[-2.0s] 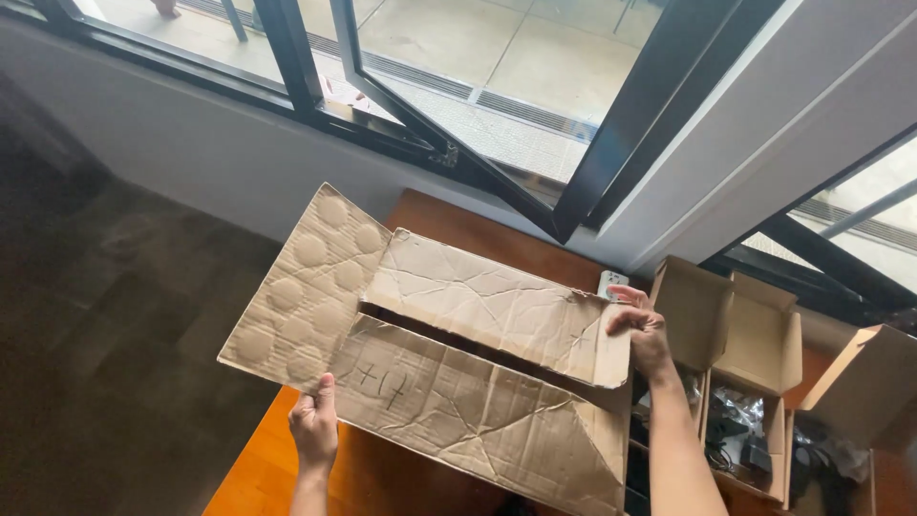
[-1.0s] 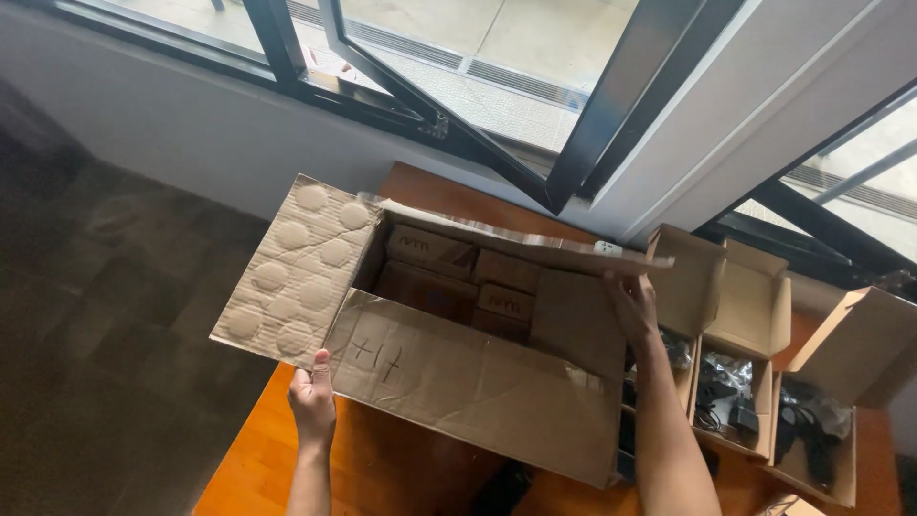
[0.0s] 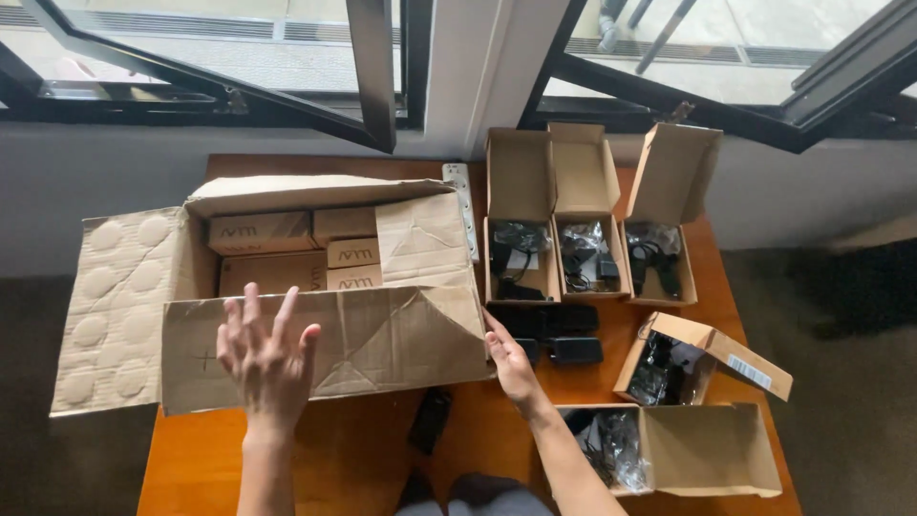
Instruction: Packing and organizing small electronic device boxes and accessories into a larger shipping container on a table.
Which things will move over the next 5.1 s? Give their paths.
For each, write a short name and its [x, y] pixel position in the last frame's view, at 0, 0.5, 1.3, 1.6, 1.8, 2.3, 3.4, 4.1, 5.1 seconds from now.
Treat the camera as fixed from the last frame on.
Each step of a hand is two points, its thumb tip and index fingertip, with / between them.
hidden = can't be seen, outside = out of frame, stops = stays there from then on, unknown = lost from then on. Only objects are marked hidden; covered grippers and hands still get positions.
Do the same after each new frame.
large cardboard shipping box: [322, 287] [338, 307] [332, 308] [335, 304] [337, 300] [340, 306] stops
left hand: [316, 329]/[292, 292] [325, 423]/[323, 418] [318, 508]/[325, 478] [322, 503]/[332, 477] [321, 505]/[333, 479] [422, 409]/[376, 364] [379, 268]/[395, 220] [364, 294]/[392, 274] [295, 294]/[300, 245]
right hand: [490, 334]/[481, 311] [524, 398]/[516, 389] [599, 399]/[602, 387] [632, 381]/[650, 374] [619, 373]/[644, 374] [638, 380]/[652, 371] [563, 398]/[570, 376] [559, 405]/[565, 382] [551, 412]/[554, 390]

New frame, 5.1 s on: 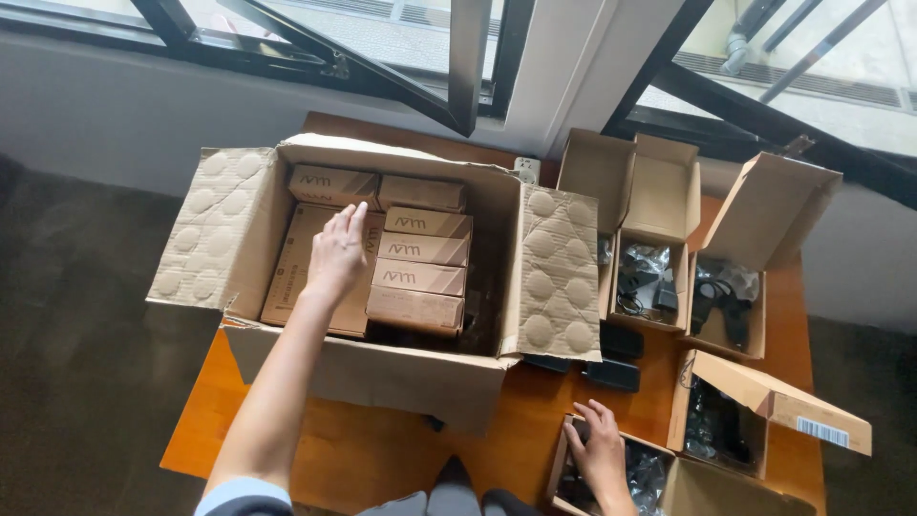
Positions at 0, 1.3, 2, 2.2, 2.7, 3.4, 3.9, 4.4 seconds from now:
left hand: [349, 247]/[363, 204] [358, 269]/[361, 191] [362, 269]/[356, 199] [357, 268]/[362, 201] [356, 281]/[365, 214] [360, 275]/[364, 217] [372, 264]/[361, 228] [448, 412]/[446, 403]
right hand: [566, 426]/[575, 405] [506, 469]/[514, 438] [509, 472]/[500, 450] [505, 473]/[500, 451] [502, 473]/[498, 451] [498, 470]/[494, 450] [521, 437]/[529, 409] [512, 384]/[521, 325]

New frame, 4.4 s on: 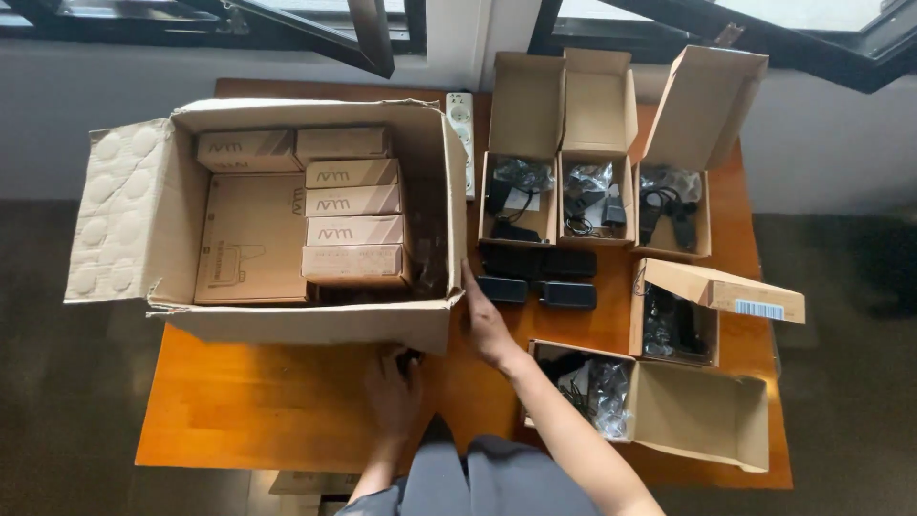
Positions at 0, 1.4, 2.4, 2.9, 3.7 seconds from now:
large cardboard shipping box: [312, 222] [314, 229] [314, 229] [317, 230] [253, 243]
black walkie-talkie: [407, 364] [522, 368] [512, 389] [498, 377] [429, 399]
left hand: [406, 356]/[402, 348] [532, 368]/[497, 350] [140, 354]/[174, 340] [55, 303]/[55, 328] [8, 302]/[67, 262]
right hand: [464, 318]/[464, 259] [713, 438]/[770, 453] [631, 406]/[655, 399] [494, 385]/[508, 364] [341, 369]/[341, 330]

